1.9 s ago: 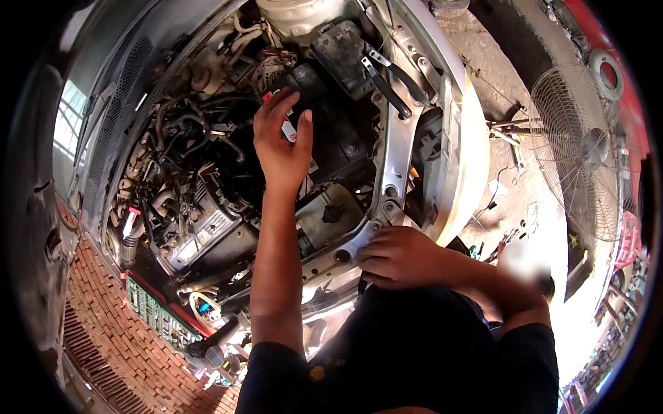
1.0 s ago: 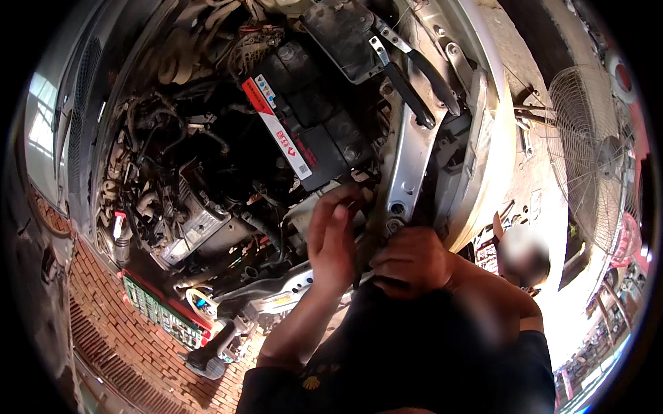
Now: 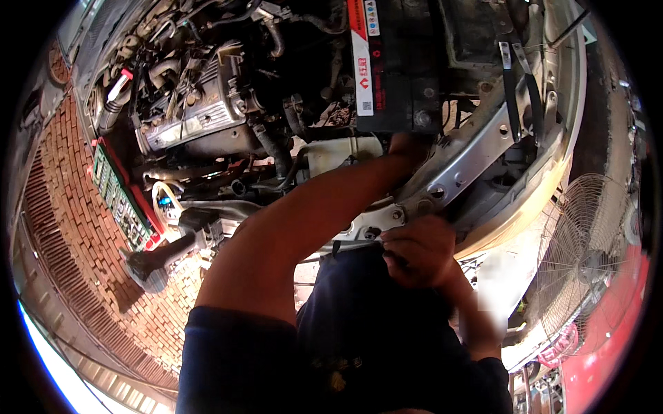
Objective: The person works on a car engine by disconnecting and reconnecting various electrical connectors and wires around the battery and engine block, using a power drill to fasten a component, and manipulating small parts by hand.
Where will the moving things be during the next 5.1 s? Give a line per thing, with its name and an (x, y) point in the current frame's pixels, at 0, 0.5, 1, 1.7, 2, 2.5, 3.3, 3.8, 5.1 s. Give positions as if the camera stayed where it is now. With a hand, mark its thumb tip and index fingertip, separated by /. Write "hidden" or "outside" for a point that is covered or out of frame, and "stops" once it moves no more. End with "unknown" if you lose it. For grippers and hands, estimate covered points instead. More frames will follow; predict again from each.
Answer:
thin battery hold-down rod: hidden hidden (439, 109) hidden hidden hidden hidden (444, 8) (445, 6)
left hand: (427, 141)/(427, 132) (438, 142)/(443, 143) (438, 137)/(445, 131) (458, 136)/(457, 128) (459, 136)/(458, 129) (461, 138)/(458, 128) (420, 92)/(418, 45) (421, 92)/(430, 60) (437, 114)/(431, 67)
right hand: (389, 253)/(393, 246) (392, 250)/(394, 243) (455, 127)/(456, 106) (446, 92)/(458, 88) (416, 69)/(421, 83) (421, 49)/(409, 77) (437, 73)/(442, 75) (443, 52)/(445, 54) (457, 41)/(454, 32)

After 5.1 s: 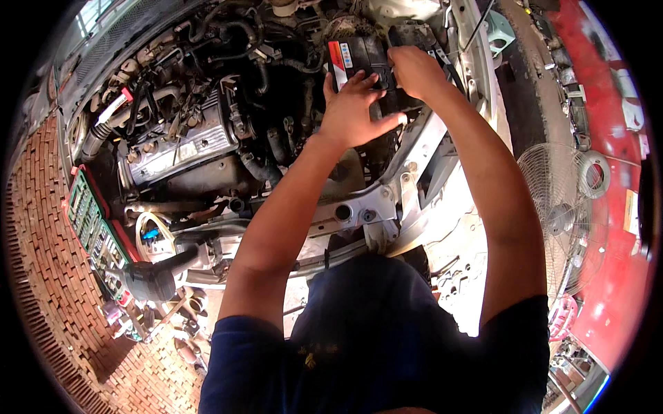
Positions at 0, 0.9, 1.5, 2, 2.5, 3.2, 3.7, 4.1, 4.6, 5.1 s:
metal battery hold-down bracket: (176, 120) (176, 120) (176, 120) (175, 110) (173, 93) (385, 73) (381, 74) (378, 75) (375, 75) (378, 80)
thin battery hold-down rod: (390, 43) (396, 71) (405, 69) (392, 65) (382, 71) hidden hidden hidden hidden hidden
left hand: (394, 119)/(385, 87) (391, 80)/(391, 72) (393, 79)/(392, 72) (183, 90)/(172, 87) (184, 90)/(179, 85) (367, 82)/(372, 73) (362, 83)/(366, 75) (362, 83)/(365, 76) (367, 86)/(371, 72) (372, 90)/(374, 77)
right hand: (400, 66)/(397, 61) (394, 84)/(394, 73) (410, 65)/(390, 64) (412, 60)/(379, 71) (402, 64)/(375, 75) (410, 61)/(383, 76) (411, 61)/(384, 76) (406, 64)/(378, 74) (410, 63)/(381, 72) (409, 63)/(387, 78)

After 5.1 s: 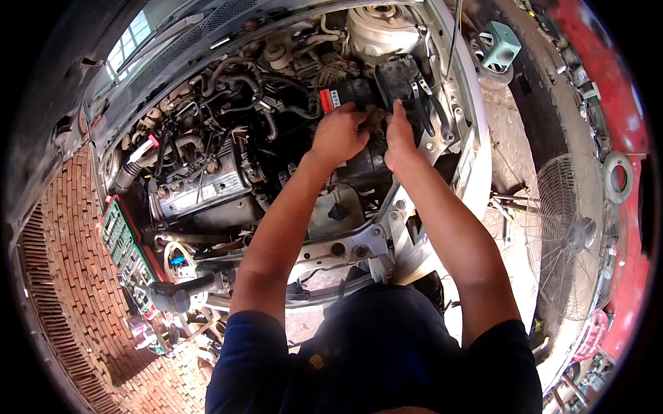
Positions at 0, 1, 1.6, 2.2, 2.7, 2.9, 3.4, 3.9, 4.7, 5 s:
metal battery hold-down bracket: (371, 121) (335, 135) (332, 133) (345, 136) (369, 127) (372, 126) (378, 122) (339, 130) (328, 137) (327, 136)
left hand: (367, 131)/(369, 117) (382, 117)/(386, 106) (381, 113)/(384, 103) (315, 6)/(298, 2) (378, 106)/(380, 98) (379, 114)/(382, 107) (380, 112)/(382, 104) (386, 115)/(386, 106) stops
right hand: (401, 99)/(386, 114) (397, 97)/(383, 110) (389, 114)/(384, 115) (378, 122)/(376, 121) (379, 121)/(371, 119) (380, 117)/(371, 115) (383, 112)/(372, 112) (387, 112)/(380, 115) (387, 118)/(379, 116) (384, 116)/(376, 114)

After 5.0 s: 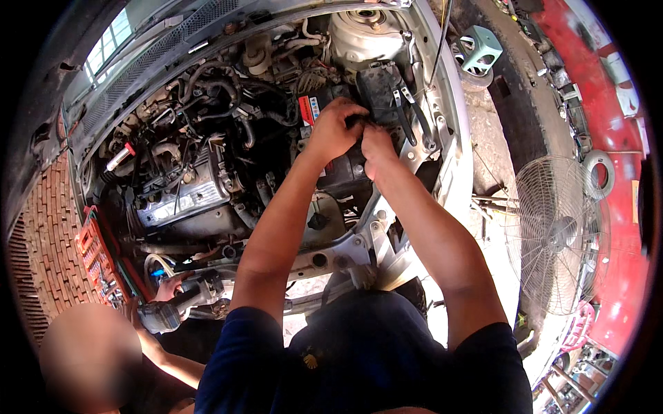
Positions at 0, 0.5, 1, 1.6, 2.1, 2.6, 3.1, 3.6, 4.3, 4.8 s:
metal battery hold-down bracket: (305, 144) (306, 143) (305, 143) (303, 144) (307, 143) (310, 142) (310, 144) (309, 144) (317, 142) (326, 134)
left hand: (363, 123)/(362, 111) (364, 121)/(360, 113) (360, 123)/(362, 112) (364, 124)/(365, 113) (360, 120)/(361, 106) (364, 119)/(363, 104) (367, 124)/(353, 96) (363, 123)/(356, 103) (367, 119)/(358, 98) (372, 126)/(371, 112)
right hand: (363, 123)/(354, 120) (364, 123)/(356, 121) (362, 121)/(353, 120) (364, 123)/(355, 122) (367, 123)/(358, 124) (369, 121)/(360, 123) (379, 113)/(363, 116) (377, 114)/(360, 117) (385, 111)/(369, 113) (389, 106)/(371, 107)

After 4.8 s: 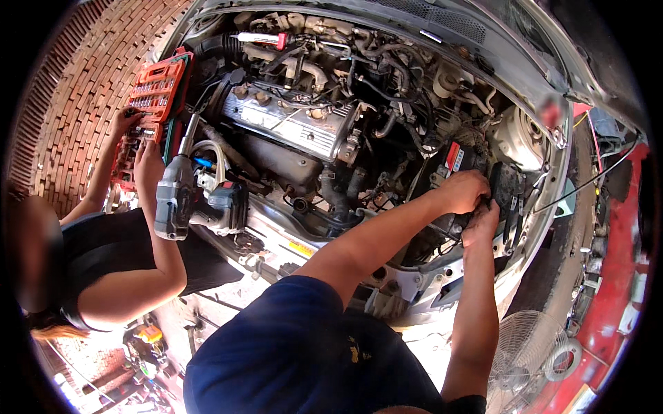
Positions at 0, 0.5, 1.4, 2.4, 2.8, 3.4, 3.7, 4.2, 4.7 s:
metal battery hold-down bracket: (439, 179) (440, 180) (441, 182) (440, 180) (440, 180) (433, 180) (434, 181) (425, 175) hidden
right hand: (494, 198)/(479, 187) (491, 199)/(477, 190) (496, 196)/(477, 187) (492, 196)/(480, 187) (488, 197)/(479, 191) (488, 197)/(475, 188) (490, 198)/(473, 190) (483, 192)/(465, 188) (482, 191)/(462, 189)

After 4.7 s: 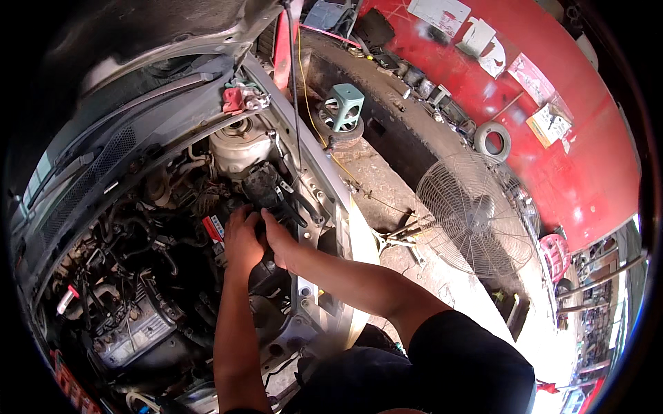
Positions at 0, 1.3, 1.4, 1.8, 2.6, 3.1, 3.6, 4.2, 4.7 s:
metal battery hold-down bracket: hidden (223, 258) (221, 259) (232, 252) (236, 247) (237, 247) (235, 249) (231, 253) (227, 256)

